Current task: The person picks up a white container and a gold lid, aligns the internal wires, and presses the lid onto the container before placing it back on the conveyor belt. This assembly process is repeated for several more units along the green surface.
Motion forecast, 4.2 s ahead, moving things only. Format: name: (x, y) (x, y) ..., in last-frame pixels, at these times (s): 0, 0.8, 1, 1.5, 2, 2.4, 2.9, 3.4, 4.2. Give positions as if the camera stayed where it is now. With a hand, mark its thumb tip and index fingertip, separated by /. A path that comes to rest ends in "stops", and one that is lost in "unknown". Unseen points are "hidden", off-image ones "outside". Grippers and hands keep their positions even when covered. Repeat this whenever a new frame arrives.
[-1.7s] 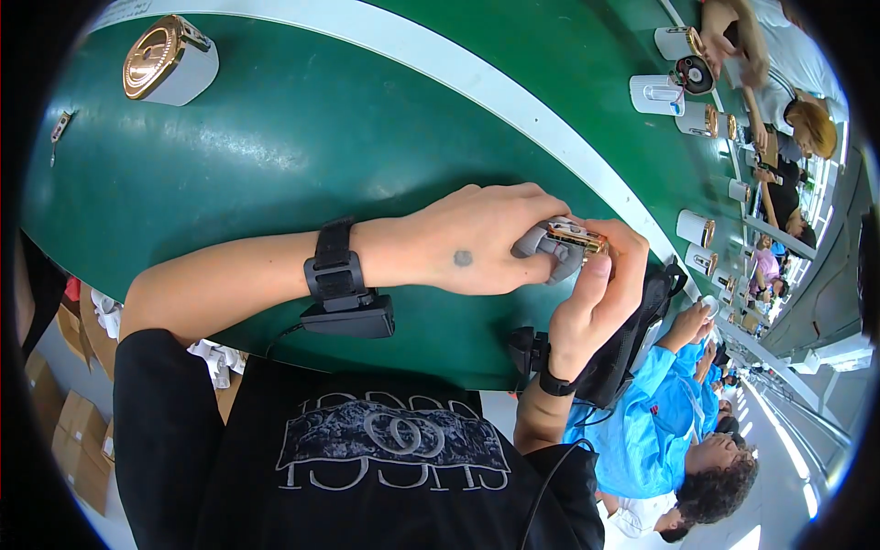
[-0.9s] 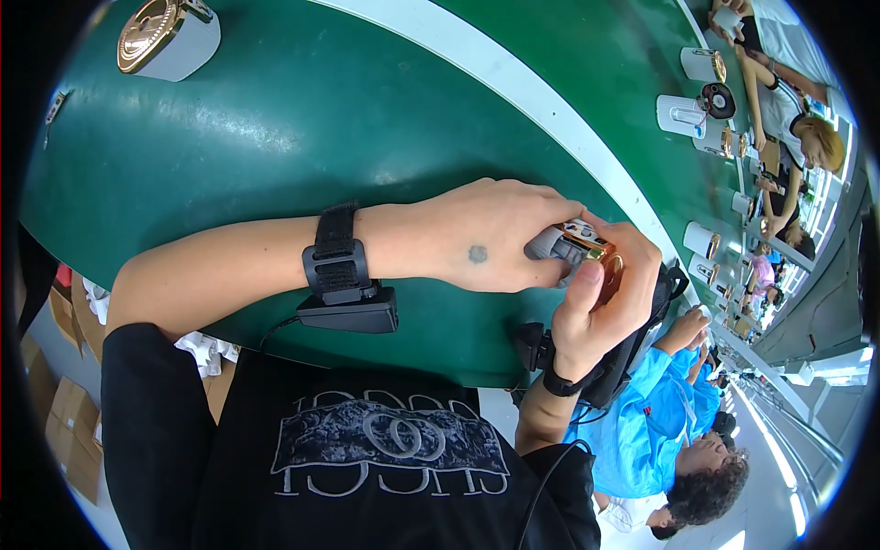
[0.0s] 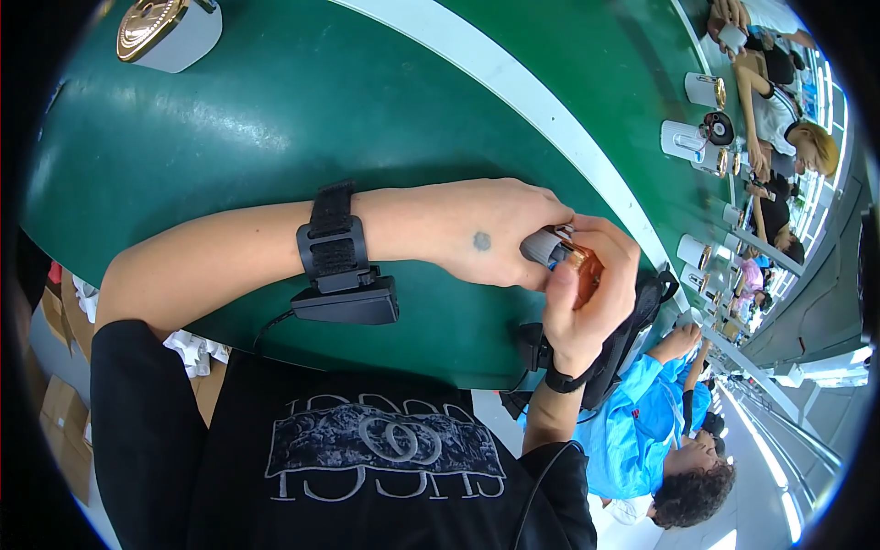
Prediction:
white ribbed container: (547, 249) (600, 190) (579, 36) (632, 58) stops
gold lid: (584, 272) (631, 204) (613, 20) (678, 57) stops
white ribbed container: (683, 140) (683, 140) (683, 140) (615, 171) (522, 224) (523, 205) (515, 204) (511, 230) (514, 243)
gold lid: (718, 129) (718, 129) (718, 129) (686, 148) (639, 258) (597, 255) (615, 273) (589, 271) (558, 238)
left hand: (538, 284)/(563, 232) (578, 182)/(577, 143) (578, 21)/outside (595, 228)/(652, 151) (491, 269)/(557, 200) (485, 237)/(570, 196) (481, 235)/(552, 211) (485, 255)/(545, 217) (515, 268)/(546, 219)
right hand: (552, 256)/(578, 234) (585, 218)/(645, 159) (684, 156)/(719, 176) (627, 172)/(657, 167) (596, 288)/(627, 210) (581, 242)/(587, 216) (548, 290)/(586, 210) (590, 272)/(571, 232) (565, 259)/(561, 214)

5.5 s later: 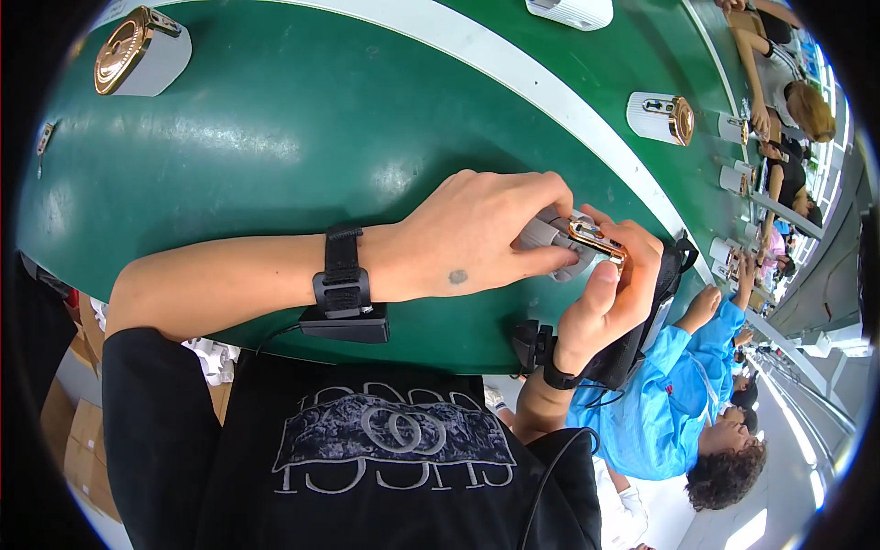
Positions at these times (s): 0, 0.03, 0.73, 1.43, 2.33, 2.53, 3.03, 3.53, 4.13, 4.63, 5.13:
white ribbed container: (555, 242) (555, 241) (561, 246) (550, 234) (527, 213) (527, 212) outside (644, 98) stops
gold lid: (600, 242) (599, 241) (601, 249) (599, 261) (548, 238) (553, 240) outside (675, 114) stops
white ribbed container: (571, 11) (571, 11) (571, 11) (571, 11) (571, 11) (571, 11) (644, 75) (556, 171) (528, 221) (520, 193) (537, 196)
gold lid: hidden hidden hidden hidden hidden hidden hidden (748, 99) (700, 244) (631, 279) (659, 305)
left hand: (550, 257)/(558, 224) (549, 257)/(555, 225) (557, 269)/(531, 227) (546, 268)/(549, 204) (537, 255)/(537, 211) (546, 255)/(540, 212) outside (569, 220)/(562, 139) (502, 259)/(547, 186) (501, 220)/(558, 173) (508, 215)/(563, 174)
right hand: (609, 262)/(610, 223) (610, 261)/(611, 223) (595, 251)/(606, 221) (574, 241)/(593, 213) (521, 257)/(539, 204) (513, 248)/(537, 199) (617, 94)/(662, 57) (524, 186)/(591, 145) (569, 251)/(555, 165) (566, 213)/(534, 173) (534, 265)/(554, 234)

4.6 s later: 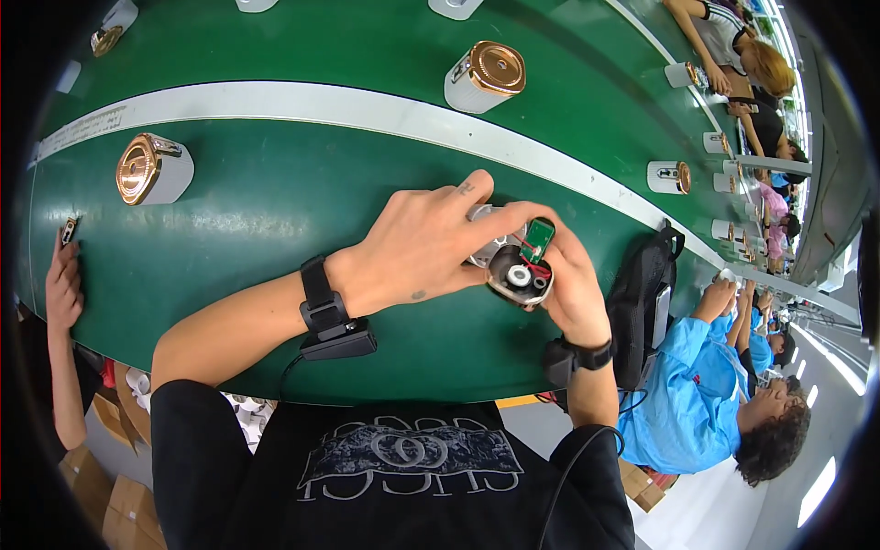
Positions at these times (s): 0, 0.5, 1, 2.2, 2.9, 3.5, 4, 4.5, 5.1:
white ribbed container: (487, 236) (505, 236) (517, 255) (498, 256) (494, 271) (483, 269) (477, 271) (475, 271) (460, 268)
gold lid: (520, 275) (518, 274) (546, 238) (556, 253) (544, 271) (548, 273) (561, 273) (564, 272) (551, 274)
left hand: (486, 261)/(519, 211) (491, 256)/(524, 210) (512, 276)/(523, 215) (496, 280)/(511, 219) (485, 289)/(503, 220) (487, 298)/(497, 236) stops
right hand: (537, 242)/(505, 215) (520, 292)/(526, 262) (544, 253)/(542, 236) (589, 241)/(547, 213) (494, 297)/(547, 225) (486, 272)/(542, 231) (496, 272)/(548, 228) (495, 274)/(544, 228) (478, 274)/(531, 229)

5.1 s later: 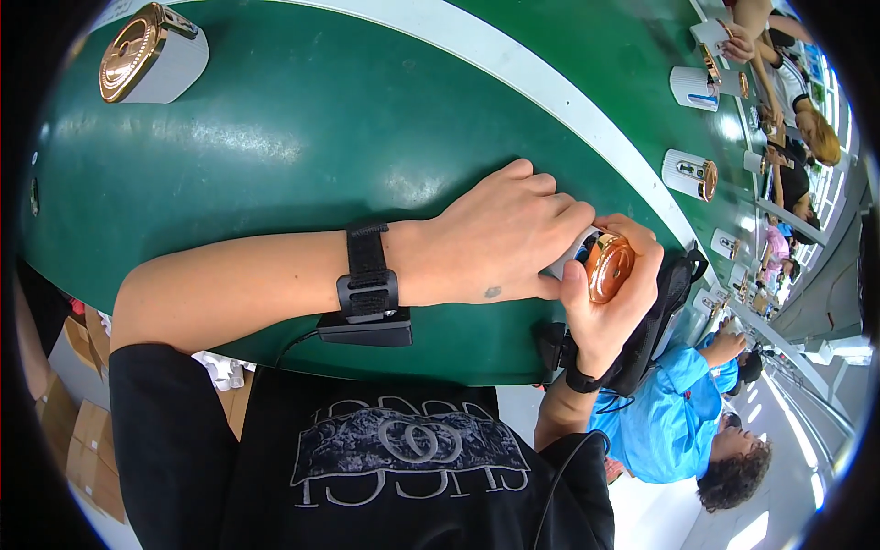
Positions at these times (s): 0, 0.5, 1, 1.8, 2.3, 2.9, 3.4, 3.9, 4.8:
white ribbed container: (575, 254) (588, 258) (571, 251) (538, 229) (740, 318) (732, 351) (743, 267) (689, 194) (723, 145)
gold lid: (609, 268) (629, 272) (592, 258) (541, 261) (699, 397) (698, 452) (726, 366) (706, 138) (748, 154)
white ribbed container: (815, 135) (815, 135) (815, 135) (815, 135) (815, 135) (815, 135) (815, 135) (815, 135) (669, 94)
left hand: (551, 284)/(575, 222) (556, 282)/(579, 224) (546, 264)/(578, 212) (532, 210)/(532, 190) (672, 375)/(747, 169) (731, 394)/(714, 185) (765, 182)/(713, 118) outside/(654, 114) (642, 116)/(659, 65)
right hand: (563, 256)/(615, 222) (578, 265)/(638, 229) (529, 270)/(598, 212) (498, 238)/(545, 185) (618, 355)/(720, 191) (535, 312)/(738, 226) (547, 269)/(719, 152) (562, 192)/(708, 119) (687, 173)/(767, 167)

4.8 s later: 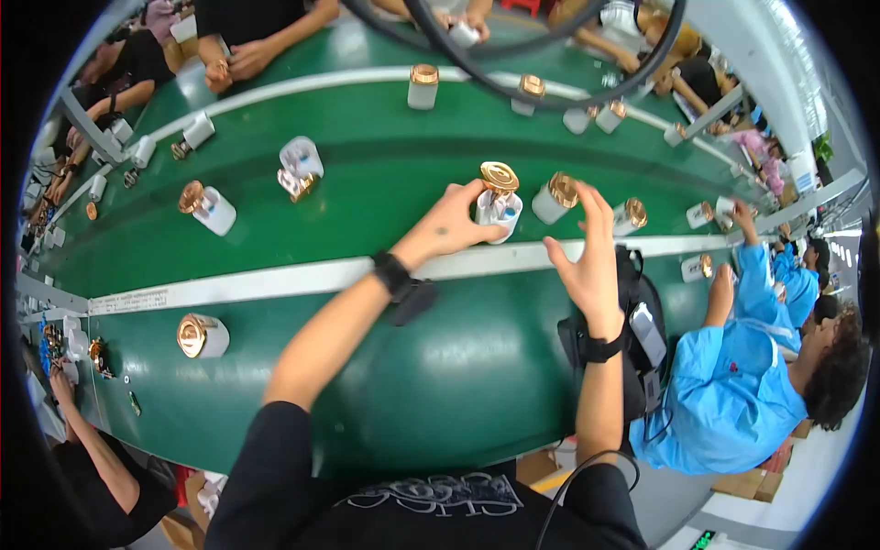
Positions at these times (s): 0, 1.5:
white ribbed container: (498, 216) (412, 313)
gold lid: (499, 177) (440, 313)
left hand: (504, 235)/(498, 188) (421, 340)/(431, 284)
right hand: (552, 239)/(585, 180) (467, 324)/(464, 294)

